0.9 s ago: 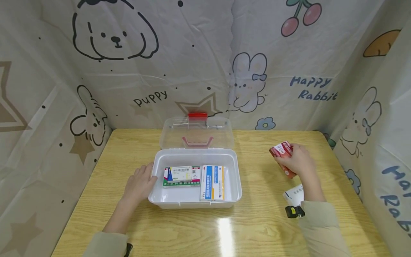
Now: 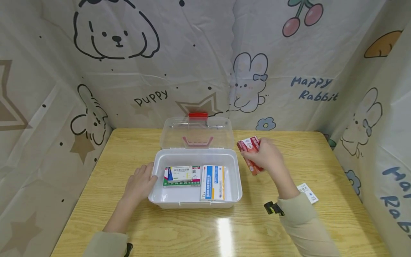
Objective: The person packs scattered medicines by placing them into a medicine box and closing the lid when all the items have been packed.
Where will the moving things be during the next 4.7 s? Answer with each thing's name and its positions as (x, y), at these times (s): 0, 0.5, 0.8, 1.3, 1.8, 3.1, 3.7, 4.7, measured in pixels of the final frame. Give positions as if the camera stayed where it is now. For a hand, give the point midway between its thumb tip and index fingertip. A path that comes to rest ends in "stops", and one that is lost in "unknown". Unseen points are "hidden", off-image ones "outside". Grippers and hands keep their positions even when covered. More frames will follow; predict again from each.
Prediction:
red medicine carton: (252, 155) (236, 157) (229, 159) (220, 165) (216, 171) (213, 181) stops
right hand: (244, 149) (230, 148) (224, 149) (214, 155) (209, 163) (204, 168) (203, 169) (206, 165)

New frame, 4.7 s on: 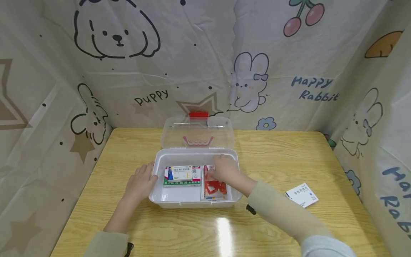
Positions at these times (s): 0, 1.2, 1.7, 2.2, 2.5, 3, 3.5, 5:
right hand: (207, 165) (241, 156) (265, 160) (279, 169) (285, 176) (294, 185) (293, 187) (288, 186)

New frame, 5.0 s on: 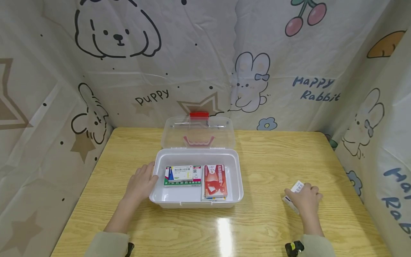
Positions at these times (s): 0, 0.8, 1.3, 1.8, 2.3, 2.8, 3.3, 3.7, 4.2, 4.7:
white medicine carton: (298, 196) (296, 184) (289, 174) (280, 163) (267, 157) (255, 154) (243, 155) (233, 156) (225, 160) (220, 166)
right hand: (289, 186) (286, 174) (279, 163) (270, 155) (258, 149) (245, 147) (232, 148) (222, 150) (214, 154) (209, 160)

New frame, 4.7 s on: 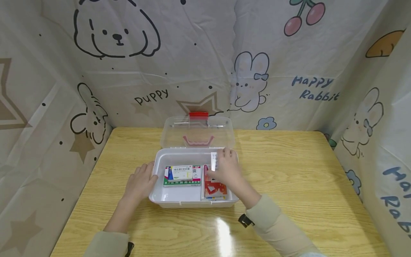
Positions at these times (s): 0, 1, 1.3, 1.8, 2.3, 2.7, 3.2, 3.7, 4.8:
white medicine carton: (220, 166) (217, 177) stops
right hand: (208, 160) (207, 169) (207, 170) (207, 171) (206, 171) (206, 169) (208, 145) (226, 128) (224, 134)

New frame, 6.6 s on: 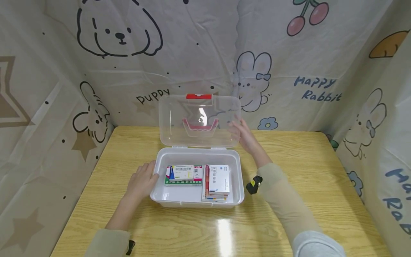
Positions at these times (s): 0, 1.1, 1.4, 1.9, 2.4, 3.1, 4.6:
clear first-aid box lid with red handle and latch: (200, 121) (196, 127) (196, 131) (196, 140) (196, 151) (195, 161) (195, 173)
left hand: (155, 165) (155, 165) (155, 165) (153, 165) (144, 158) (149, 166) (182, 203)
right hand: (229, 118) (233, 113) (234, 120) (234, 137) (235, 150) (233, 166) (227, 189)

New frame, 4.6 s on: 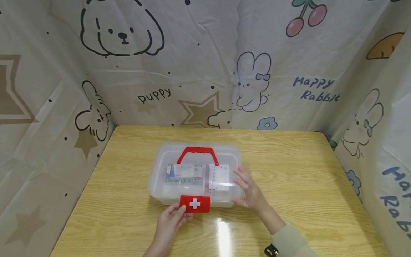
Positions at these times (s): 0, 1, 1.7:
left hand: (183, 201) (168, 200) (148, 175)

